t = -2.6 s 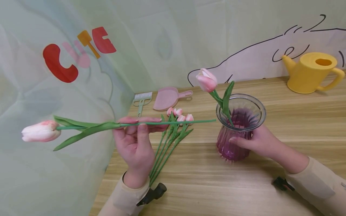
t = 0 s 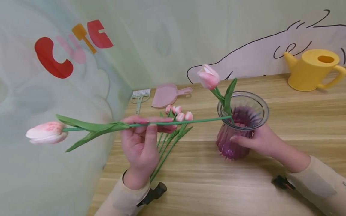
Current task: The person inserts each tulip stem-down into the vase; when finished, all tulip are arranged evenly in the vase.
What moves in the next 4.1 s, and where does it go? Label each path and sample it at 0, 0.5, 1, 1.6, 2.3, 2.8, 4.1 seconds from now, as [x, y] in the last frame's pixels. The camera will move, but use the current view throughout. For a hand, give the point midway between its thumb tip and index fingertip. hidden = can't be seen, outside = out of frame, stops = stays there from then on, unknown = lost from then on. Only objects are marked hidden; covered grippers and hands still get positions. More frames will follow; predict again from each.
pink tulip with green leaves: [122, 126] [127, 122] [139, 116] [149, 115] [155, 115] [158, 115] [162, 116]
left hand: [145, 121] [153, 118] [166, 115] [174, 116] [177, 116] [180, 116] [186, 116]

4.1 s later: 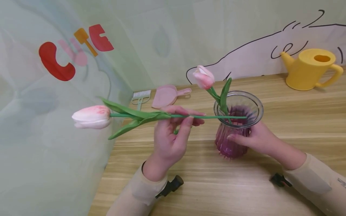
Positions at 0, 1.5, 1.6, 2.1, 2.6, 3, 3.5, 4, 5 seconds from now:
pink tulip with green leaves: [161, 116] [169, 119] [169, 120] [173, 121] [178, 118] [182, 117] [188, 119] [202, 114] [235, 123]
left hand: [183, 115] [190, 118] [188, 118] [191, 119] [195, 118] [197, 117] [202, 118] [202, 118] [195, 117]

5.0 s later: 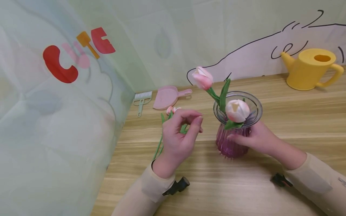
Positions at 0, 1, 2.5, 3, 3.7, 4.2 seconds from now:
left hand: [194, 117] [199, 119] [202, 129] [201, 134] [199, 144] [193, 145]

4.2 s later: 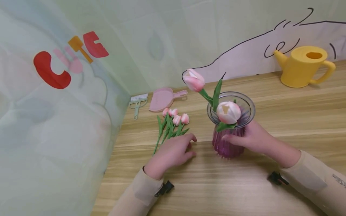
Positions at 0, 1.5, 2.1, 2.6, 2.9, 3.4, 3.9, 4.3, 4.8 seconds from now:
pink tulip with green leaves: [181, 133] [174, 142] [174, 144] [176, 143] [176, 139] [174, 134] [171, 124] [170, 109] [142, 88]
left hand: [189, 147] [165, 147] [164, 149] [165, 149] [167, 144] [167, 139] [166, 133] [167, 122] [151, 106]

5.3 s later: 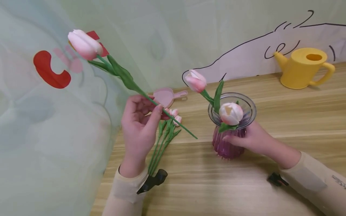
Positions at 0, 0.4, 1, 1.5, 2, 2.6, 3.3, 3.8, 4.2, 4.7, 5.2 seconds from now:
pink tulip with green leaves: [133, 86] [118, 91] [96, 111] [110, 112] [144, 95] [185, 96] [194, 104] [211, 113] stops
left hand: [152, 104] [144, 102] [126, 107] [143, 109] [173, 104] [201, 111] [208, 113] [206, 114] [196, 113] [179, 119] [167, 129]

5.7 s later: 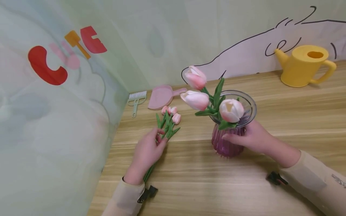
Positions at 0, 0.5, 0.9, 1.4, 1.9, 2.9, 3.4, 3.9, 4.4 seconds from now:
pink tulip with green leaves: [168, 134] [166, 139] [165, 140] [165, 139] [167, 139] [163, 130] [146, 125] [138, 111] [129, 105]
left hand: [159, 136] [157, 144] [157, 148] [159, 146] [164, 146] [163, 135] [156, 127] [155, 115] [156, 110]

